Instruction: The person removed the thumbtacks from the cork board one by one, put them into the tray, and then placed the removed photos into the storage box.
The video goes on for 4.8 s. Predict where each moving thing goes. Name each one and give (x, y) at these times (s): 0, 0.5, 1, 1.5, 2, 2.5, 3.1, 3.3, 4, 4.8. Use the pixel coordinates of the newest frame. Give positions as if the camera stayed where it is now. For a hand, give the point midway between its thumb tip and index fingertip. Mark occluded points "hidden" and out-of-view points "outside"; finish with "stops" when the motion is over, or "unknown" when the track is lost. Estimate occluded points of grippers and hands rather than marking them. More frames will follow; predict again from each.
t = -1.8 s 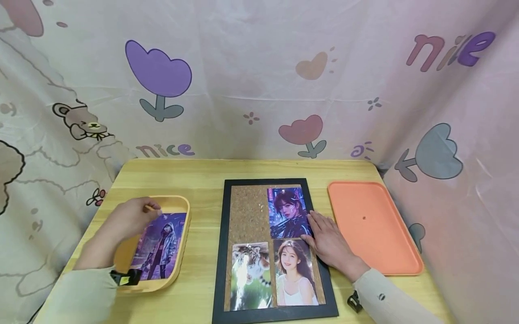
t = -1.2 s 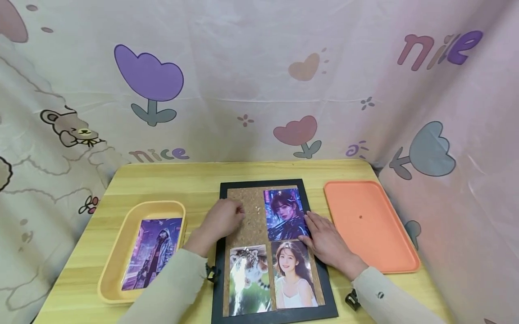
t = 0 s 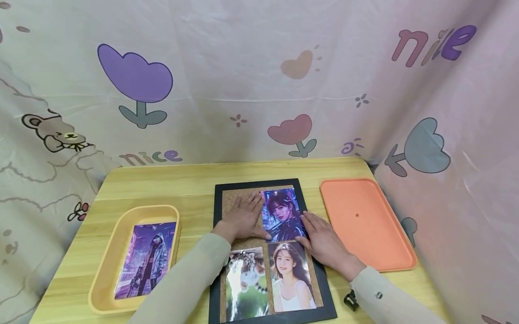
right hand: (296, 229) (296, 222) (280, 196) (271, 194) stops

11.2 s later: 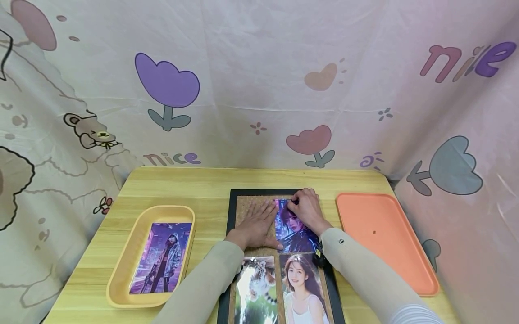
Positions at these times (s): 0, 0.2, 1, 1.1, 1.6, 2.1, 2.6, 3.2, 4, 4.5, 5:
small metal thumbtack: (290, 202) (290, 202) (290, 202) (290, 202) (291, 202) (290, 202) (290, 201) (287, 203) (326, 216) (359, 226) (368, 228)
right hand: (287, 203) (287, 203) (286, 203) (286, 203) (287, 203) (287, 203) (287, 204) (285, 203) (324, 217) (357, 228) (367, 230)

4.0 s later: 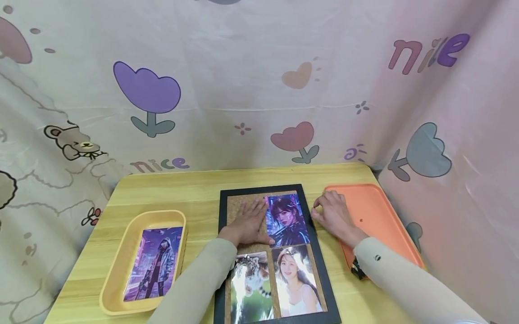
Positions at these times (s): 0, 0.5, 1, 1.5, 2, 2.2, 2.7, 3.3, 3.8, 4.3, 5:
small metal thumbtack: (313, 209) (345, 217) (353, 218) stops
right hand: (311, 210) (343, 218) (353, 219) (346, 218) (314, 217) (301, 220) (296, 226) stops

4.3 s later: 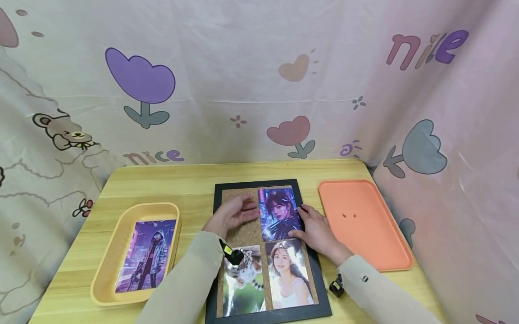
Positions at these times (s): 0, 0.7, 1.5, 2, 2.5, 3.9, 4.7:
purple neon portrait photo: (280, 213) (280, 212) (273, 210) (269, 208) (259, 209) (185, 223) (122, 251)
left hand: (246, 198) (257, 203) (253, 202) (247, 199) (238, 197) (165, 209) (107, 233)

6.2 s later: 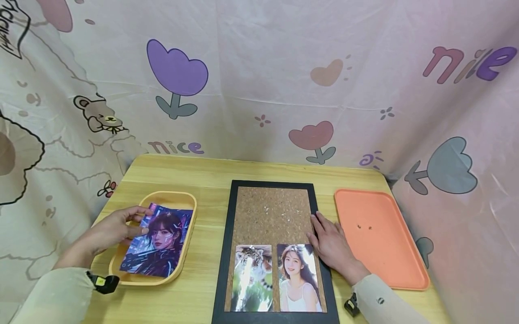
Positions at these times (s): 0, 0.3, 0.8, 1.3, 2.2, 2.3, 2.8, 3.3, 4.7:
left hand: (143, 223) (144, 224) (133, 225) (177, 230) (241, 275) stops
right hand: (306, 226) (306, 226) (306, 226) (307, 226) (306, 225) (306, 224) (264, 235) (247, 249) (248, 250)

